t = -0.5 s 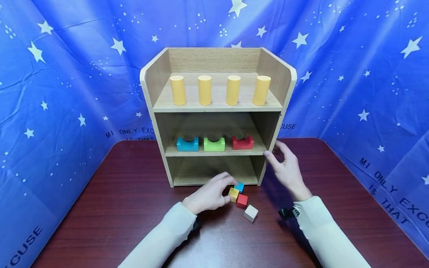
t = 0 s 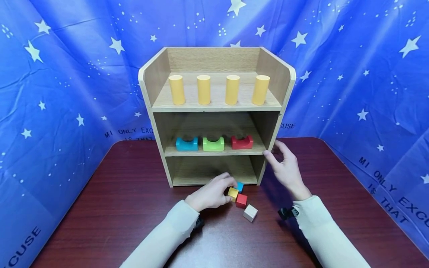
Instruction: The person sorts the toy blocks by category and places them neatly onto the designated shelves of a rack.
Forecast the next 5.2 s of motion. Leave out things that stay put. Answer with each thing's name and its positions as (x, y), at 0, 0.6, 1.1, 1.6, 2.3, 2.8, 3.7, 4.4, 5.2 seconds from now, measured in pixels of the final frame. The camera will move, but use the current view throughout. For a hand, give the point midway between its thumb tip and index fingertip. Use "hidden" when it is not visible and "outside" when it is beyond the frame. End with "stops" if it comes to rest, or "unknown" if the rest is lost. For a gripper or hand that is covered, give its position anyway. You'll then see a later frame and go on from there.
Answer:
yellow cube block: (233, 194) (232, 195) (229, 197) (229, 197) (227, 193) (228, 186) (235, 174) (240, 174) (241, 174)
left hand: (238, 195) (236, 196) (234, 198) (233, 198) (231, 194) (232, 188) (239, 175) (244, 174) (245, 174)

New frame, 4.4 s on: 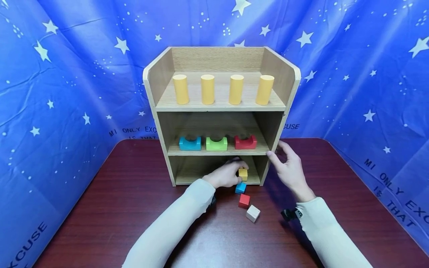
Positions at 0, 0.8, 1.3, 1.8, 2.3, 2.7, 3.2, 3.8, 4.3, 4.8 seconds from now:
left hand: (247, 175) (248, 174) (246, 173) (243, 174) (243, 179) (248, 188) (255, 203) (259, 213) (257, 217) (260, 220)

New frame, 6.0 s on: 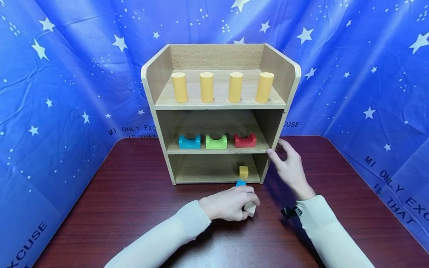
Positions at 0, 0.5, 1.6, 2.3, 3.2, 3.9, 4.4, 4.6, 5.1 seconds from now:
white cube block: (250, 208) (241, 199) (226, 180) (227, 175) stops
left hand: (256, 211) (246, 202) (232, 181) (233, 175) stops

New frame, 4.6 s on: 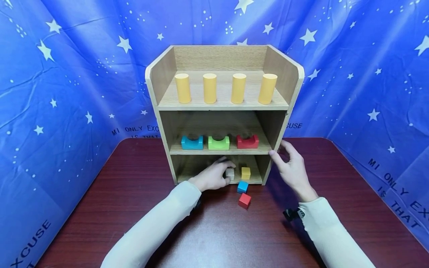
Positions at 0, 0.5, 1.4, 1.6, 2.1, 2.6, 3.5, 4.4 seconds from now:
left hand: (235, 173) (235, 176) (239, 184) (241, 187) (245, 194) (249, 201) stops

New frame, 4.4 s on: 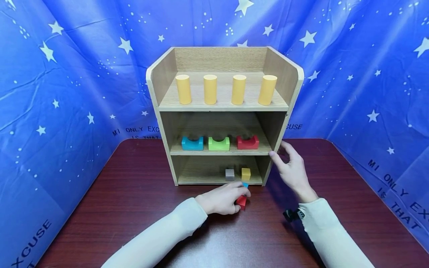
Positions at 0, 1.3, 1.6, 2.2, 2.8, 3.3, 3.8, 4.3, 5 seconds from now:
red cube block: (241, 202) (239, 201) (239, 201) (232, 200) (227, 199) (219, 194) (215, 183) (216, 176) (214, 175)
left hand: (247, 203) (244, 204) (243, 204) (237, 202) (230, 201) (222, 195) (218, 184) (219, 177) (218, 175)

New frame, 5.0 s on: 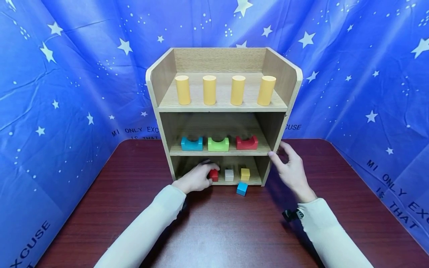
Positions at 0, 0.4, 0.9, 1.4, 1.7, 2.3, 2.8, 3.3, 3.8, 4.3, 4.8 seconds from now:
left hand: (218, 176) (218, 176) (219, 175) (218, 174) (217, 175) (220, 177) (223, 179) (231, 183) (240, 188) (244, 189) (246, 189)

